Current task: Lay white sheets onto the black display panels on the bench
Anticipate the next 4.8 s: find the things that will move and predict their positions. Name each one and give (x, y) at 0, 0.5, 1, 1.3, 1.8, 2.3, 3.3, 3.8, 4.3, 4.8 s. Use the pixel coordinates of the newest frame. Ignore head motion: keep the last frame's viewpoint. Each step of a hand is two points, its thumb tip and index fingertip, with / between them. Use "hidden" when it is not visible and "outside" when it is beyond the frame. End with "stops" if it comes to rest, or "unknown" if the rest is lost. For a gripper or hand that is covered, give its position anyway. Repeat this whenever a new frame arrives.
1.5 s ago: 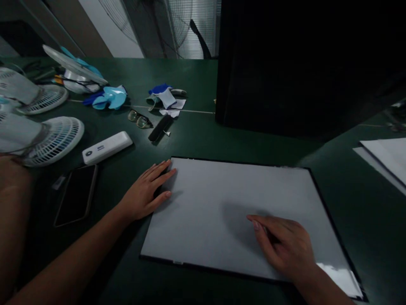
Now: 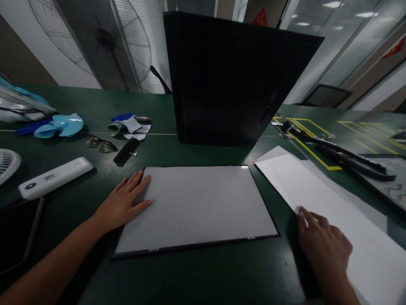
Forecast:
translucent white film sheet: (330, 216) (320, 196) (266, 203) (223, 209) (203, 203) (189, 213) (135, 230) (135, 230) (135, 230) hidden
opaque white sheet: hidden hidden (283, 194) (283, 194) (283, 194) (283, 194) hidden hidden hidden (208, 212)
left hand: (150, 202)/(149, 178) (146, 196)/(147, 178) (141, 196)/(146, 179) (135, 199)/(141, 177) (141, 205)/(136, 175) (139, 201)/(146, 183) (139, 204)/(146, 183) (142, 204)/(148, 182) (143, 202)/(150, 182) (139, 188)/(142, 186)
right hand: (299, 219)/(301, 208) (307, 225)/(307, 211) unknown

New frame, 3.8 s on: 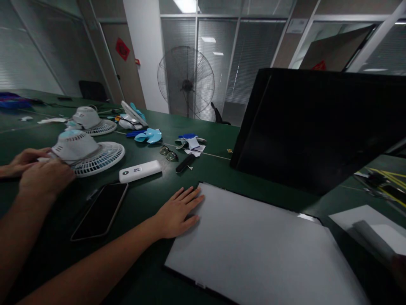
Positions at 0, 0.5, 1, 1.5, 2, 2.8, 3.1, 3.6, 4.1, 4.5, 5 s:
opaque white sheet: hidden hidden (290, 268) (278, 263) (265, 237) (261, 231) (257, 230) stops
thin translucent film sheet: (358, 220) (358, 220) (358, 220) (358, 220) (358, 220) (358, 220) (358, 220) outside (376, 271) (313, 265) (279, 250)
left hand: (198, 219)/(205, 197) (199, 217)/(206, 198) (199, 201)/(200, 200) (202, 205)/(204, 193) (202, 205)/(202, 189) (197, 208)/(200, 188) (197, 208)/(201, 191) (197, 208)/(200, 190) (196, 209)/(201, 192) (197, 208)/(200, 192) (198, 210)/(201, 187)

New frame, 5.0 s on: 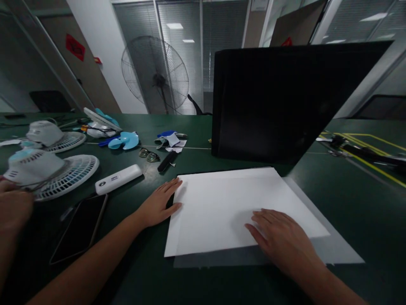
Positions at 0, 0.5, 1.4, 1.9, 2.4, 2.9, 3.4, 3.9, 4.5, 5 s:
black-framed display panel with grey face: (161, 246) (161, 246) (161, 246) (161, 246) (237, 206) (240, 207) (238, 205) (228, 200) (233, 200) hidden
opaque white sheet: (235, 208) (235, 208) (235, 208) (235, 208) (235, 202) (237, 203) (237, 202) (233, 196) (239, 195) hidden
thin translucent film sheet: (254, 220) (243, 211) (230, 215) (228, 217) (242, 205) (248, 207) (238, 206) (217, 203) (224, 203) hidden
left hand: (181, 204)/(182, 182) (182, 201)/(185, 184) (179, 200)/(183, 187) (162, 202)/(181, 186) (168, 198)/(182, 183) (175, 193)/(181, 183) (179, 193)/(182, 186) (169, 194)/(180, 181) (176, 200)/(189, 192) (187, 212)/(201, 200)
right hand: (249, 228)/(248, 219) (244, 252)/(236, 212) (245, 247)/(234, 225) (253, 250)/(238, 247) (261, 244)/(248, 239) (278, 232)/(265, 225) (251, 242)/(241, 214) (259, 238)/(244, 233) (267, 226)/(257, 222) unknown

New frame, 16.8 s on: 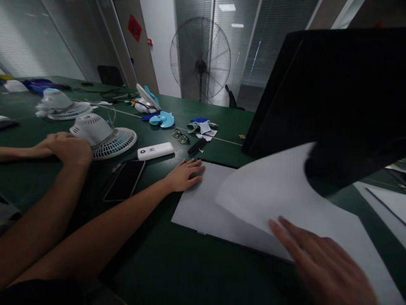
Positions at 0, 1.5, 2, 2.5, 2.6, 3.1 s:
frosted white film sheet: (298, 208) (251, 209) stops
opaque white sheet: (390, 208) hidden hidden (313, 250) (289, 233) (257, 209)
left hand: (201, 179)/(205, 169) (202, 181)/(203, 167) (201, 181)/(202, 167) (199, 172)/(202, 168) (199, 171)/(202, 165) (201, 178)/(202, 166)

